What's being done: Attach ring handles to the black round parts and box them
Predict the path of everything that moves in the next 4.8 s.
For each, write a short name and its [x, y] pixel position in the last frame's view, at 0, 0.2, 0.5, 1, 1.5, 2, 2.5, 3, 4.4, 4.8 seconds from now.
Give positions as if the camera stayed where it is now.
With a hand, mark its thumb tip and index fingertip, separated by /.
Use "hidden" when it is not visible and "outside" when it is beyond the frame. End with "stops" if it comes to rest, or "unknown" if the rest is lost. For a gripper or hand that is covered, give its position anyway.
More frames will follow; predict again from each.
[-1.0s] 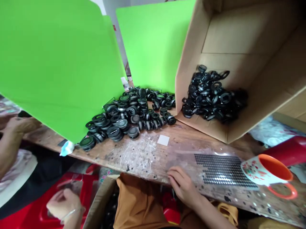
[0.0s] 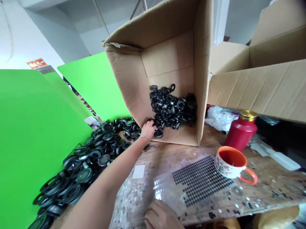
black round part with ring handle: [152, 123] [158, 138] [151, 168] [146, 212] outside [149, 218] outside [152, 228] outside [155, 228]
left hand: [155, 130]/[156, 130] [155, 138]/[154, 138] [148, 169]/[149, 165] [133, 202]/[145, 193] [141, 215]/[145, 211] [143, 208]/[145, 207] [144, 216]/[148, 217] [143, 205]/[153, 212] [150, 208]/[158, 217] [148, 204]/[158, 213]
right hand: [147, 218]/[148, 223] [150, 219]/[148, 226] [156, 210]/[157, 188] [154, 216]/[155, 216] [182, 185]/[181, 189] [167, 197]/[167, 185] [172, 194]/[170, 187] [181, 185]/[180, 189] outside/[153, 227] [184, 183]/[183, 187]

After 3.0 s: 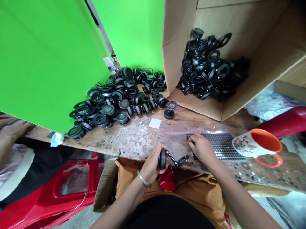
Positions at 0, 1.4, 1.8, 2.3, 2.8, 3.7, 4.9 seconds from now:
black round part with ring handle: [166, 159] [166, 163] [168, 160] [167, 156] [166, 153] [165, 156] [160, 159]
left hand: [161, 143]/[167, 151] [167, 148]/[170, 155] [166, 144]/[171, 152] [163, 143]/[167, 149] [165, 148]/[166, 151] [158, 141]/[166, 148] [148, 138]/[160, 154]
right hand: [192, 142]/[189, 145] [175, 165]/[168, 159] [195, 142]/[192, 144] [192, 143]/[191, 145] [177, 155]/[176, 156] [179, 159]/[180, 148] [192, 140]/[191, 143]

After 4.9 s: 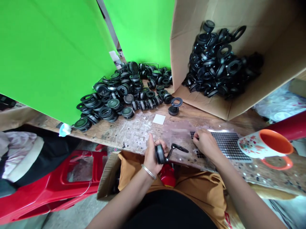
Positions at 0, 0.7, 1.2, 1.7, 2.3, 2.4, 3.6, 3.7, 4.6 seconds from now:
left hand: [152, 132]/[164, 149] [154, 134]/[162, 147] [154, 136]/[162, 147] [153, 136]/[160, 148] [154, 135]/[159, 147] [154, 135]/[160, 147] [157, 138]/[163, 150] unknown
right hand: [196, 137]/[195, 140] [171, 159]/[171, 162] [172, 161]/[171, 164] [171, 163]/[166, 161] [196, 137]/[193, 139] [194, 137]/[192, 140] [175, 152]/[172, 151] [176, 152]/[171, 148] [170, 141]/[166, 143]

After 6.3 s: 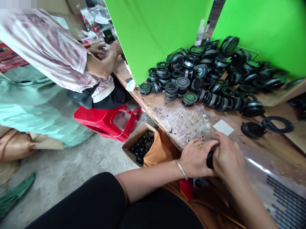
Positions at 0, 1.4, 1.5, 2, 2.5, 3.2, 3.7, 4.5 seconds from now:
black round part with ring handle: [261, 128] [261, 128] [261, 128] [263, 123] [265, 150] [221, 185] [240, 211] [240, 206]
left hand: [222, 177]/[219, 142] [141, 120]/[139, 120] [148, 109]/[144, 109] [257, 133]/[249, 118] [261, 143]/[256, 125] [218, 172]/[214, 163] [232, 186]/[231, 188] [236, 200]/[239, 195]
right hand: [217, 143]/[214, 133] outside outside outside outside/[302, 210] [276, 199]/[271, 201] [274, 217]/[270, 222] [243, 201]/[243, 208]

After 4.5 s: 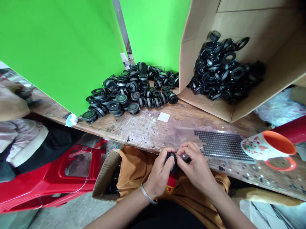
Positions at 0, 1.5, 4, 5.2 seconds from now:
black round part with ring handle: [174, 159] [172, 151] [167, 152] [170, 152]
left hand: [173, 157]/[177, 153] [172, 150]/[171, 145] [155, 135]/[164, 148] unknown
right hand: [179, 155]/[179, 159] [190, 154]/[191, 157] [188, 160]/[189, 163] [199, 162]/[196, 159]

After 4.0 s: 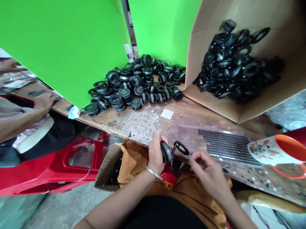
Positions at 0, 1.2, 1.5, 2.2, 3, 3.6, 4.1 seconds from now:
black round part with ring handle: [169, 151] [171, 152] [171, 152] [175, 160] [164, 157] [151, 143] [153, 141]
right hand: [191, 160]/[192, 164] [202, 163]/[199, 160] [207, 153]/[205, 157] [188, 153]/[187, 156] [180, 161]/[174, 159] [153, 135]/[155, 136] [151, 139]/[150, 136]

